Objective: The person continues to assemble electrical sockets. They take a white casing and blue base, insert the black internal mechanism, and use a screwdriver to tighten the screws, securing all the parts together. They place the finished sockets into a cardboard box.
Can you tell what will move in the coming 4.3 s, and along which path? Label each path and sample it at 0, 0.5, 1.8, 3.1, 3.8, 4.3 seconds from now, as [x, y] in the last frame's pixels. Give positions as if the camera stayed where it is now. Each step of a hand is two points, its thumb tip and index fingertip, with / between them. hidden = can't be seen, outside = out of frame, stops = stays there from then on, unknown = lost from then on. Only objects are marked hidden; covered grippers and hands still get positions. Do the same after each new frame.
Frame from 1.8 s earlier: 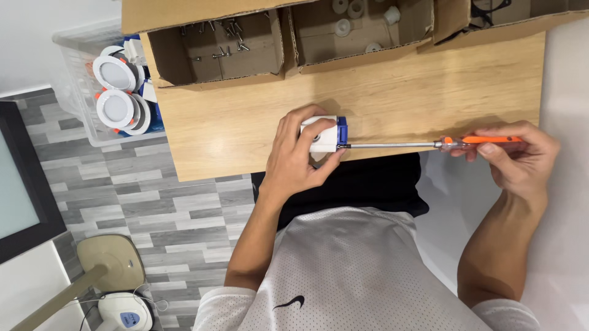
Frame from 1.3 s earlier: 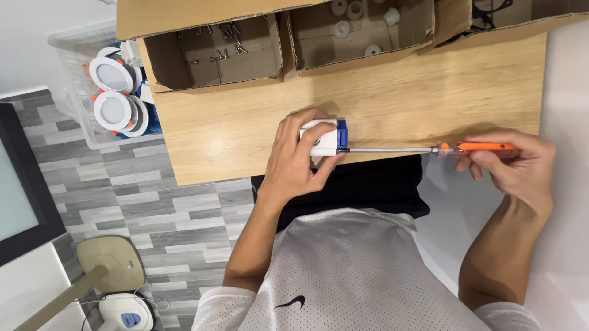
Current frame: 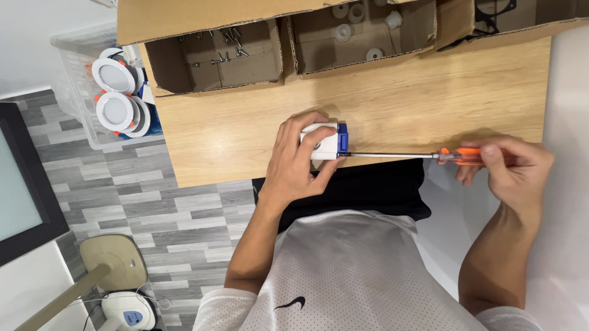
right hand: [484, 145]/[468, 145] [463, 163]/[474, 148] [467, 171]/[481, 158] [470, 161]/[479, 151] [476, 165]/[480, 150] [481, 153]/[472, 151]

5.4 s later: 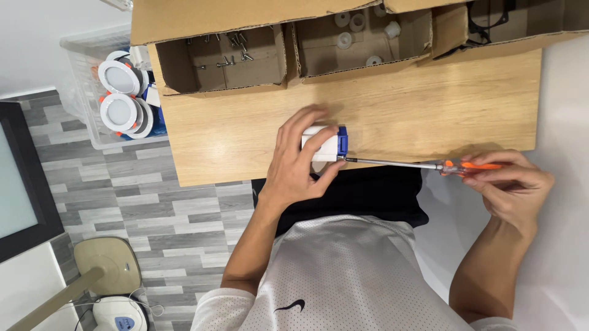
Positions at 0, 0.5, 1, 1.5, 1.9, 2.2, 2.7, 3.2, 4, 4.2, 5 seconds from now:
orange-handled screwdriver: [438, 166] [441, 165] [438, 161] [441, 159] [454, 157] [471, 155] [470, 146] [464, 141] [442, 155] [441, 157] [437, 160]
small metal screw: hidden hidden hidden [350, 156] [354, 152] [283, 107] hidden hidden hidden hidden hidden
left hand: [345, 160]/[336, 128] [338, 162]/[342, 163] [348, 160]/[339, 156] [349, 157]/[345, 154] [352, 151]/[345, 153] [298, 109]/[271, 122] [342, 161]/[321, 113] [352, 155]/[343, 124] [351, 163]/[346, 143] stops
right hand: [462, 181]/[476, 178] [468, 179]/[482, 174] [465, 176]/[479, 171] [484, 166]/[477, 151] [497, 168]/[491, 152] [517, 168]/[505, 152] [509, 171]/[510, 147] [520, 152]/[520, 143] [495, 160]/[491, 150] [492, 158]/[482, 149] [481, 152]/[467, 152]

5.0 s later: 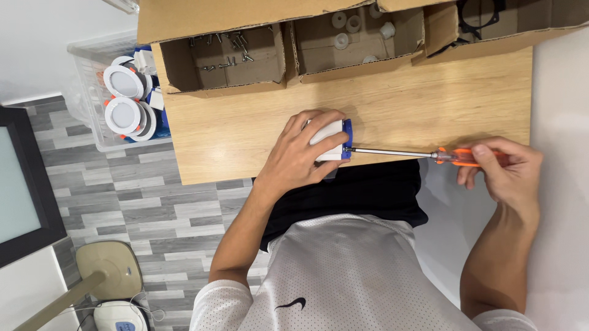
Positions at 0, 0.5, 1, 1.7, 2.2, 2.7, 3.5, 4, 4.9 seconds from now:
right hand: [476, 146]/[463, 147] [463, 165]/[475, 148] [470, 162]/[481, 148] [470, 162]/[476, 151] [472, 150]/[466, 148] [476, 165]/[471, 142] [480, 146]/[465, 149] [467, 169]/[484, 155] [476, 148]/[468, 149]

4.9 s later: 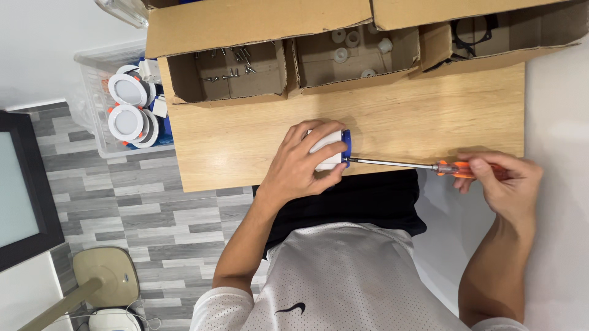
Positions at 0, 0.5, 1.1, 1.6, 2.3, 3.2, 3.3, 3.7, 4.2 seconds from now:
orange-handled screwdriver: [434, 167] [436, 165] [447, 158] [440, 149] [443, 158] [445, 161] [445, 163] [439, 166] [435, 170]
small metal screw: [347, 159] [346, 160] [298, 119] [248, 75] hidden hidden hidden hidden hidden
left hand: [345, 161]/[345, 148] [343, 160]/[345, 149] [348, 153]/[347, 148] [247, 78]/[239, 86] [353, 162]/[339, 130] [356, 170]/[347, 154] [356, 169]/[347, 156] [355, 169]/[347, 157] [352, 167]/[353, 155]
right hand: [473, 159]/[465, 160] [460, 179]/[472, 172] [472, 173]/[488, 171] [477, 164]/[484, 156] [494, 158]/[496, 154] [500, 163]/[502, 158] [500, 166]/[502, 159] [493, 168]/[495, 161] [477, 169]/[472, 163]

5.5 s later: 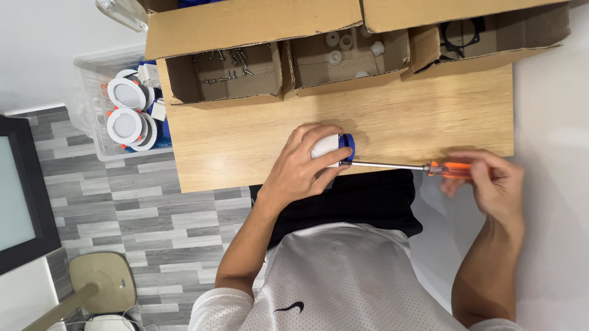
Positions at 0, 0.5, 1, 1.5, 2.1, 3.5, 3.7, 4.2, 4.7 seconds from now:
right hand: [471, 159]/[452, 156] [458, 173]/[466, 164] [461, 169]/[458, 161] [465, 162]/[455, 164] [469, 164]/[453, 157] [467, 158]/[452, 158] [462, 168]/[460, 161] [472, 162]/[450, 158] [461, 179]/[466, 165]

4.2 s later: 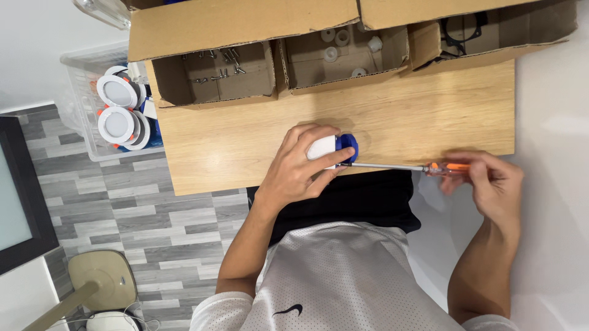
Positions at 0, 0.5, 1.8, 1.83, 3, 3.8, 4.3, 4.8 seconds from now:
orange-handled screwdriver: [425, 168] [428, 168] [429, 169] [429, 169] [433, 168] [440, 173] [452, 177] [456, 170]
left hand: [343, 164]/[352, 151] [343, 165]/[351, 152] [336, 162]/[351, 150] [336, 162]/[351, 150] [337, 162]/[352, 152] [343, 163]/[343, 155] [323, 147]/[314, 152] [221, 80]/[212, 94]
right hand: [472, 162]/[450, 157] [460, 179]/[466, 165] [462, 174]/[465, 162] [462, 175]/[466, 163] [472, 165]/[468, 161] [474, 188]/[487, 182] [489, 195]/[501, 187] [491, 188]/[505, 180]

